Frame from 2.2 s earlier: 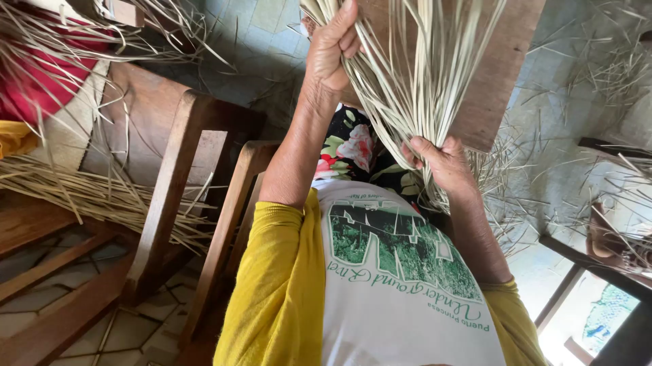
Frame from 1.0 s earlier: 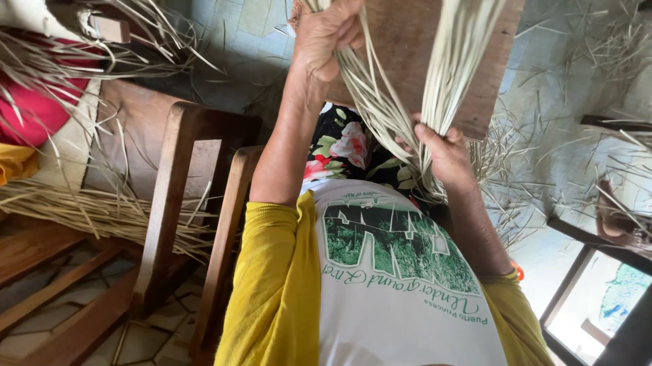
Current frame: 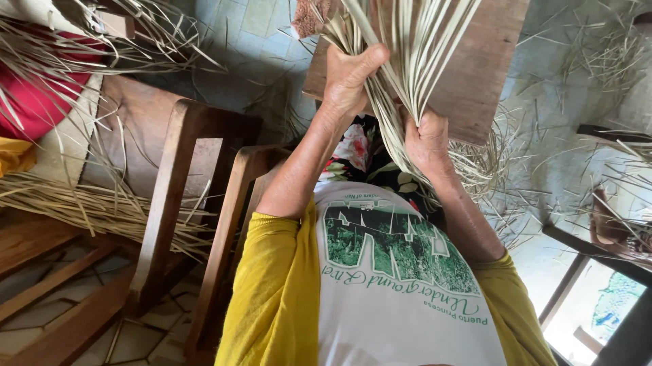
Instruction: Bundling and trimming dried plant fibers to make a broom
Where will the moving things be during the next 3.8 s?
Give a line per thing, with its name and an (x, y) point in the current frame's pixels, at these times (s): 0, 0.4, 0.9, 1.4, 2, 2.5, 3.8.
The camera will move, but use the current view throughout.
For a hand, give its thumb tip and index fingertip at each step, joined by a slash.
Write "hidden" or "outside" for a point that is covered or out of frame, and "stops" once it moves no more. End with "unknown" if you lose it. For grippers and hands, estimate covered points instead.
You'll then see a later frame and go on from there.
bundle of dried pale plant fibers: (399, 107) (397, 111) (398, 122) (401, 131) (395, 118) (394, 118) (377, 117)
left hand: (385, 52)/(382, 57) (389, 34)/(376, 18) (373, 28)/(377, 28) (354, 21)/(365, 12) (285, 20)/(351, 8) (335, 20)/(336, 22) (359, 32)/(352, 24)
right hand: (406, 110)/(396, 107) (401, 119)/(399, 125) (421, 109)/(423, 112) (432, 113)/(421, 115) (418, 133)/(409, 140) (432, 125)/(421, 121) (407, 151)/(417, 169)

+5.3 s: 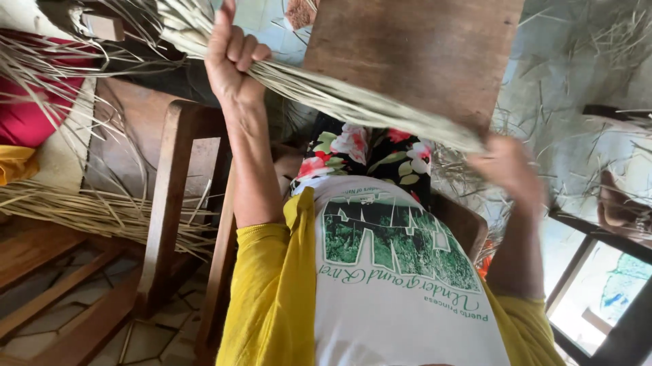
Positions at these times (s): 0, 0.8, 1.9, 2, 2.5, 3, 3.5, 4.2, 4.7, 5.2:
bundle of dried pale plant fibers: (346, 100) (384, 123) (383, 121) (398, 118) (408, 166) (406, 132) (385, 113) (383, 122) (376, 118) (369, 121)
left hand: (221, 16)/(232, 3) (394, 106)/(379, 70) (411, 90)/(426, 36) (344, 41)/(333, 22) (435, 117)/(447, 61) (371, 151)/(408, 76) (395, 116)/(412, 82) (398, 147)/(419, 81) (374, 84)/(372, 94) (312, 60)/(328, 68)
right hand: (474, 157)/(483, 166) (400, 144)/(388, 123) (374, 138)/(378, 137) (382, 134)/(394, 136) (374, 133)/(376, 130) (387, 145)/(392, 142) (371, 130)/(370, 127) (382, 149)/(377, 141) (365, 137)/(375, 145) (421, 127)/(424, 116)

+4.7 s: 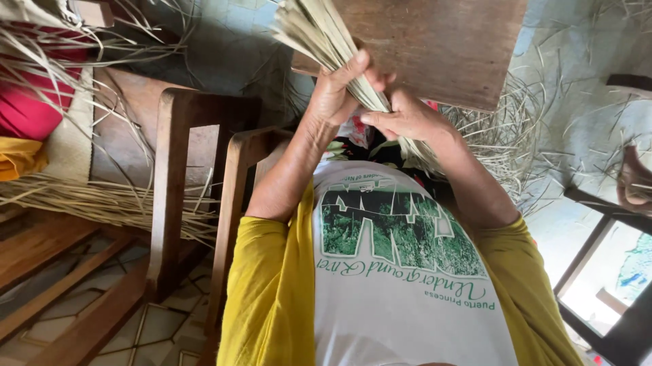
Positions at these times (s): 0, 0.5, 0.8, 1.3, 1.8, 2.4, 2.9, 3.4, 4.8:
bundle of dried pale plant fibers: (372, 97) (368, 100) (374, 103) (328, 98) (363, 97) (348, 110) (404, 98) (411, 113) (402, 87)
left hand: (367, 59)/(366, 70) (302, 36)/(319, 44) (254, 41)/(263, 47) (248, 40)/(264, 52) (114, 31)/(132, 42) (291, 61)/(307, 71) (126, 24)/(130, 58) (368, 68)/(371, 76) (365, 51)/outside
right hand: (363, 117)/(373, 125) (425, 104)/(428, 93) (546, 107)/(543, 99) (343, 127)/(347, 116) (527, 159)/(556, 162) (370, 135)/(365, 111) unknown

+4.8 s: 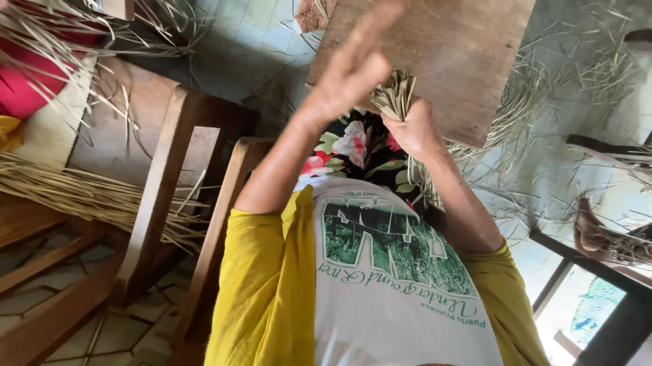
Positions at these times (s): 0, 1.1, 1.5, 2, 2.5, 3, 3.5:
bundle of dried pale plant fibers: (402, 112) (382, 115) (389, 103) (360, 107) (373, 117) (389, 113) (375, 98)
left hand: (383, 68)/(391, 17) (354, 56)/(360, 80) (372, 48)/(387, 80) (255, 8)/(266, 53) (362, 56)/(356, 98) (403, 92)/(406, 91) (400, 93)/(413, 106)
right hand: (377, 108)/(384, 110) (386, 143)/(380, 145) (391, 115)/(392, 84) (463, 160)/(465, 157) (368, 129)/(368, 114) (389, 134)/(390, 133) (387, 130)/(389, 128)

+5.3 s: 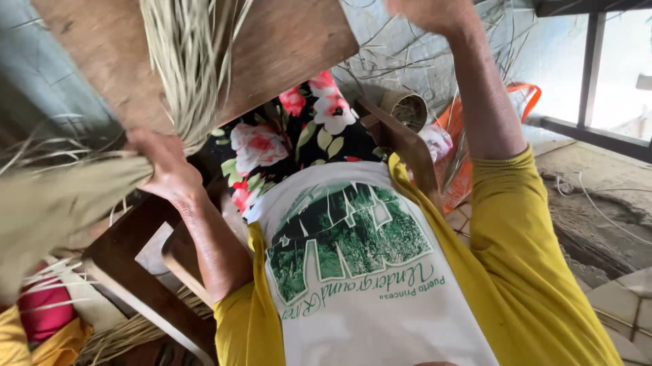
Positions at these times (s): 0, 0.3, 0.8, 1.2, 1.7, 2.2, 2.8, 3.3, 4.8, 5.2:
bundle of dried pale plant fibers: (183, 122) (201, 57) (204, 44) (210, 19) (208, 20) (206, 26) (208, 23) (208, 18) (223, 133) (245, 101)
single fiber tying strand: hidden hidden hidden hidden (381, 38) (410, 32) (387, 28) (407, 10) (172, 168) (238, 169)
left hand: (124, 153)/(143, 161) (214, 74)/(221, 100) (219, 115)/(213, 102) (235, 81)/(234, 96) (232, 89)/(231, 95) (219, 108)/(217, 99) (222, 107)/(223, 107) (225, 108)/(225, 109) (260, 187)/(200, 113) (251, 142)/(228, 107)

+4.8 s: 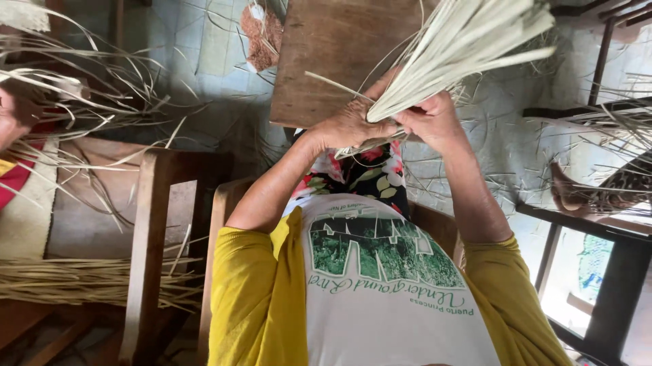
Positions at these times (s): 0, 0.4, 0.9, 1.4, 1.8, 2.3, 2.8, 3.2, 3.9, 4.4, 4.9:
bundle of dried pale plant fibers: (413, 86) (416, 88) (428, 75) (429, 77) (425, 82) (435, 66) (411, 66) (393, 65) (387, 71) (361, 100) (352, 148)
single fiber tying strand: (351, 91) (390, 117) (372, 92) (375, 98) (370, 100) (376, 96) (360, 78) (360, 77) (373, 89) (349, 119) (328, 147)
left hand: (404, 131)/(402, 72) (392, 115)/(401, 86) (390, 128)/(377, 123) (386, 104)/(385, 118) (385, 106)/(387, 119) (385, 102)/(388, 93) (370, 83)/(377, 93) (369, 76)/(373, 79) (365, 81)/(366, 89) (348, 100)/(345, 102) (334, 151)/(334, 148)
right hand: (387, 110)/(387, 102) (397, 133)/(394, 128) (380, 104)/(374, 106) (386, 106)/(375, 93) (390, 105)/(380, 101) (383, 97)/(381, 85) (382, 97)/(383, 93) (370, 86)/(389, 75) (393, 80)/(395, 75) (352, 106)/(350, 105) (336, 167)/(330, 165)

